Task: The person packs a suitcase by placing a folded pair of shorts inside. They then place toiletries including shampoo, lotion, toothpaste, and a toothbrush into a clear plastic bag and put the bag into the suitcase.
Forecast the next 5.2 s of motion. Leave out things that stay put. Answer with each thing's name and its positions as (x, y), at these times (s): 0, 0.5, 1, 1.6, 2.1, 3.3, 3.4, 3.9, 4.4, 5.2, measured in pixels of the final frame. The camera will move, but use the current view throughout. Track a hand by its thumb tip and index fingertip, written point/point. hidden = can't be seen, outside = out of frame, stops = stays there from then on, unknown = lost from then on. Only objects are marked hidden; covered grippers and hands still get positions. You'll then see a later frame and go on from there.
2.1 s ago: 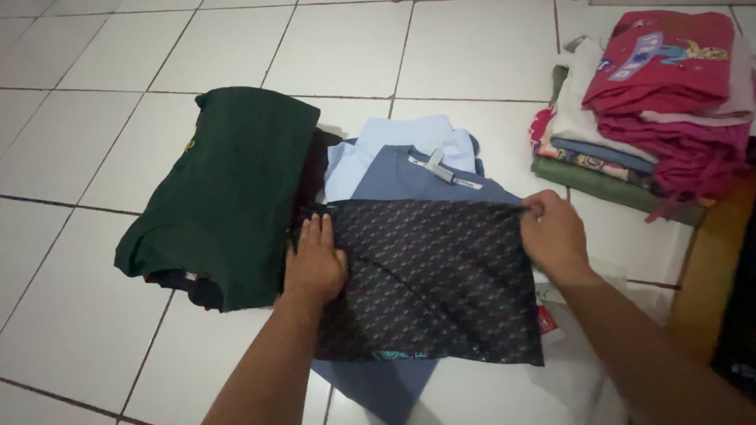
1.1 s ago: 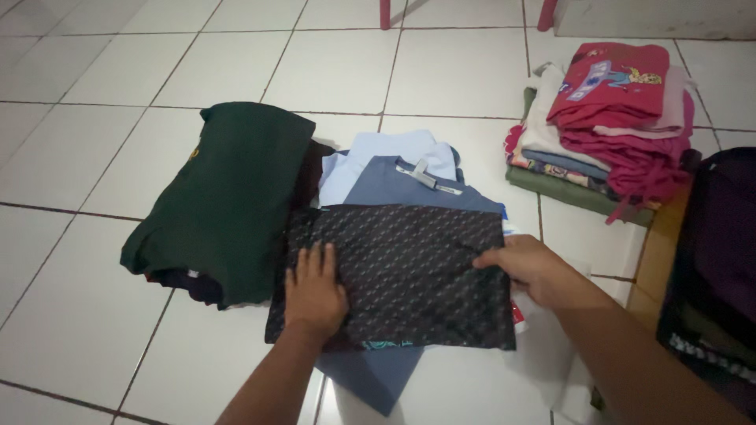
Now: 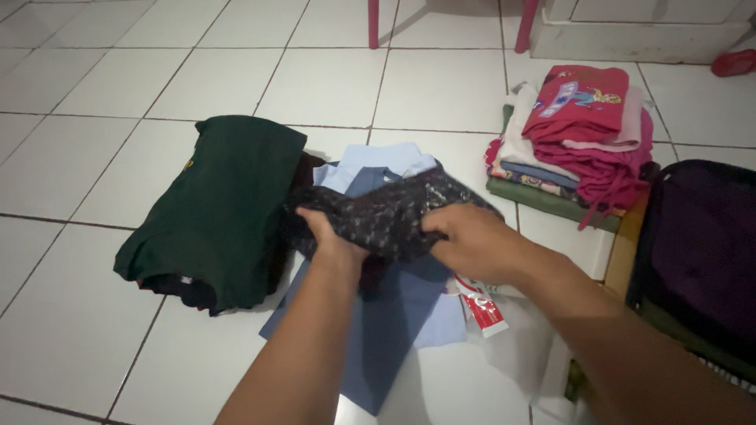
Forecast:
black patterned folded garment with teal logo: (390, 221) (393, 247) (417, 250) (412, 256) (423, 257) (460, 235) (472, 231) (525, 228) (580, 232) (654, 255)
left hand: (296, 203)/(348, 188) (261, 231)/(302, 215) (327, 271)/(324, 264) (324, 240)/(323, 255) (343, 251)/(345, 214) (367, 222)/(379, 185) (373, 214)/(386, 180) (416, 204)/(430, 169) (465, 192)/(481, 163) (534, 206)/(552, 171)
right hand: (443, 250)/(436, 246) (519, 286)/(486, 282) (544, 281)/(513, 269) (509, 254)/(513, 275) (492, 267)/(497, 227) (561, 248)/(559, 184) (576, 242)/(576, 178) (649, 247)/(650, 175) (717, 259)/(734, 183) outside

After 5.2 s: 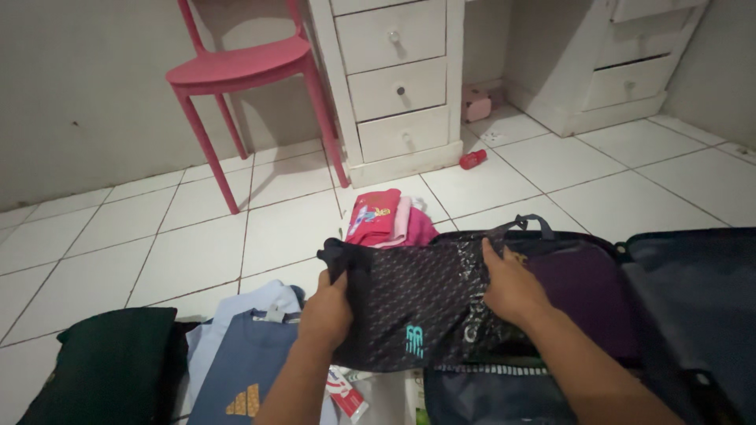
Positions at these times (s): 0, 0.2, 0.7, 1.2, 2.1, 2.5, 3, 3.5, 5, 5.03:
black patterned folded garment with teal logo: (419, 303) (432, 300) (488, 299) (509, 294) (523, 285) (526, 287) (513, 295) (521, 297) (533, 297) (533, 298)
left hand: (339, 299)/(346, 271) (355, 293)/(362, 267) (411, 288)/(413, 259) (441, 282)/(440, 251) (452, 274)/(449, 245) (452, 281)/(449, 252) (432, 282)/(427, 259) (438, 298)/(428, 263) (469, 276)/(456, 242) (477, 276)/(463, 241)
right hand: (494, 289)/(487, 233) (511, 288)/(502, 234) (568, 290)/(556, 232) (580, 286)/(575, 233) (606, 278)/(596, 227) (605, 279)/(599, 229) (597, 285)/(598, 249) (612, 293)/(603, 261) (619, 273)/(613, 258) (616, 271)/(610, 258)

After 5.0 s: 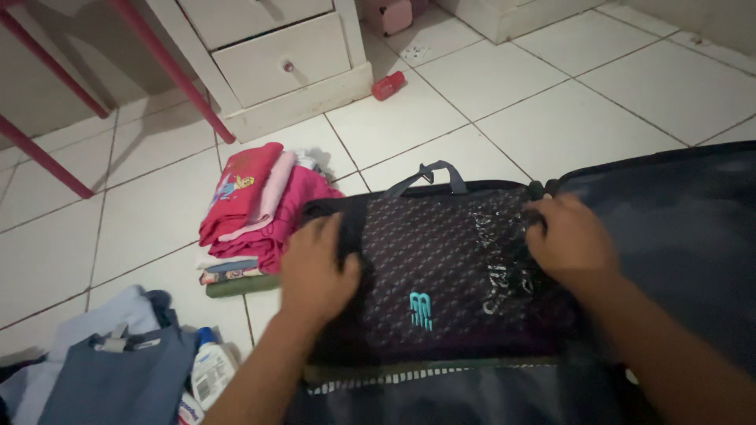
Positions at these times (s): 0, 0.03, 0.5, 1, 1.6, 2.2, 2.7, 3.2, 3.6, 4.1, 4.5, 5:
left hand: (354, 257)/(334, 213) (364, 255)/(344, 210) (399, 271)/(347, 219) (359, 237)/(337, 221) (433, 281)/(395, 229) (437, 289)/(388, 231) (380, 233)/(353, 212) (332, 231)/(330, 219) (334, 235)/(336, 223) (342, 269)/(331, 248) stops
right hand: (535, 227)/(530, 206) (533, 224)/(528, 206) (508, 240)/(514, 207) (489, 231)/(493, 202) (469, 232)/(466, 214) (480, 225)/(479, 206) (475, 226)/(474, 210) (479, 232)/(474, 215) (477, 231)/(474, 212) (500, 235)/(498, 220) (503, 242)/(498, 222) (500, 248)/(501, 226)

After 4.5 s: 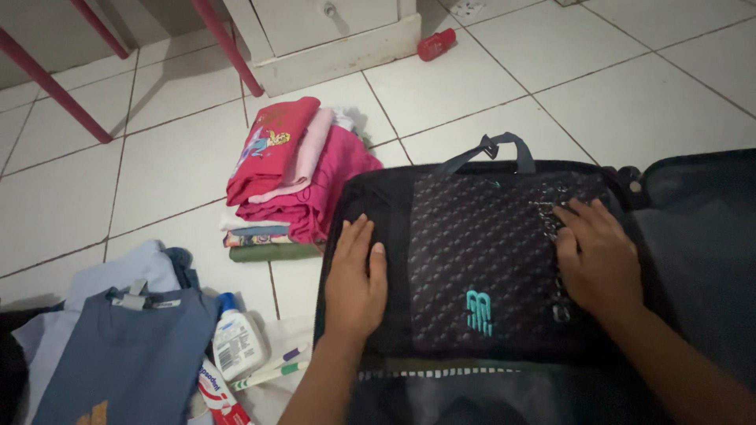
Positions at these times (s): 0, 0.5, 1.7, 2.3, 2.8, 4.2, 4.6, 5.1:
blue T-shirt with orange logo: (128, 364) (128, 364) (128, 364) (128, 364) (128, 364) (124, 410) (116, 414) (98, 422)
left hand: (375, 246)/(368, 223) (376, 243)/(369, 221) (293, 273)/(278, 232) (285, 316)/(271, 277) (288, 323)/(278, 286) (234, 367)/(241, 331) (231, 357)/(238, 322) (191, 335)/(186, 297)
right hand: (566, 232)/(560, 209) (557, 238)/(559, 213) (396, 229)/(397, 189) (379, 250)/(378, 213) (365, 270)/(359, 236) (341, 347)/(330, 328) (321, 346)/(317, 330) (317, 352)/(319, 342)

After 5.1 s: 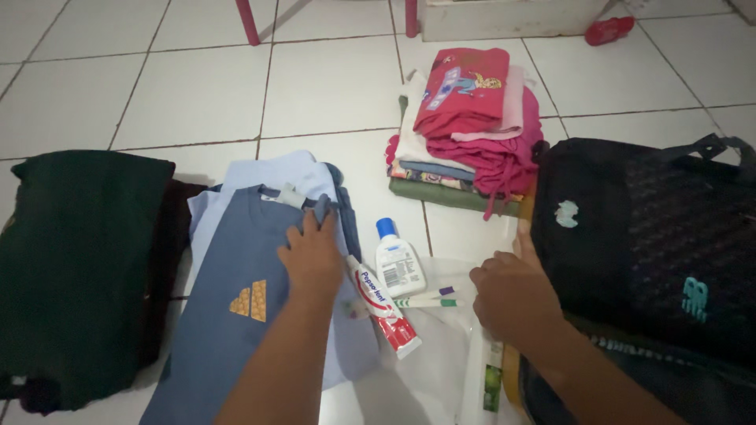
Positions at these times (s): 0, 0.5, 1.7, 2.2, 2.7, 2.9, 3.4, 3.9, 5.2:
clear plastic bag: (431, 354) (431, 354) (442, 262) (458, 235) (447, 236) (446, 243) (437, 250) (388, 241) (394, 251)
white and green Clear shampoo bottle: (487, 368) (487, 368) (487, 368) (487, 368) (487, 368) (487, 368) (487, 368) (487, 365) (460, 328)
left hand: (328, 247)/(330, 210) (452, 274)/(455, 252) (419, 187)/(412, 168) (459, 215)/(441, 215) (388, 242)/(384, 168) (390, 246)/(393, 156) (381, 249)/(408, 192) (339, 241)/(336, 191) (346, 249)/(349, 195)
right hand: (481, 296)/(479, 287) (488, 285)/(478, 273) (478, 274)/(489, 278) (455, 254)/(481, 251) (490, 221)/(502, 224) (475, 228)/(485, 222) (480, 235)/(478, 232) (492, 292)/(482, 277) (468, 297)/(466, 272)

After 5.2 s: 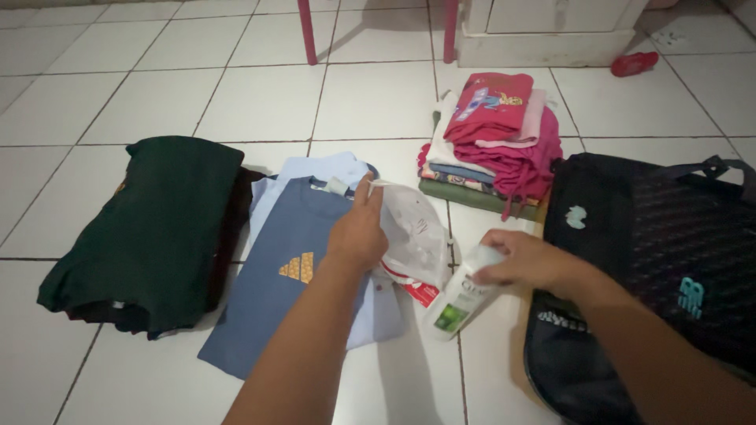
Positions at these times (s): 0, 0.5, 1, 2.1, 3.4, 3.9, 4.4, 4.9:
clear plastic bag: (413, 234) (420, 234) (417, 241) (437, 250) (427, 265) (433, 267) (424, 260) (435, 265)
white and green Clear shampoo bottle: (463, 293) (473, 251) (474, 249) (492, 199) (472, 203) (506, 193) (513, 180) (450, 199)
left hand: (372, 232)/(379, 188) (381, 232)/(385, 189) (385, 215)/(388, 195) (395, 217)/(404, 197) (375, 236)/(390, 200) (392, 232)/(397, 205) (382, 232)/(384, 203) (387, 237)/(391, 209)
right hand: (474, 280)/(474, 262) (466, 251)/(472, 216) (464, 260)/(466, 238) (476, 194)/(475, 181) (446, 179)/(454, 141) (474, 171)/(485, 144) (479, 164)/(487, 140) (436, 194)/(437, 172)

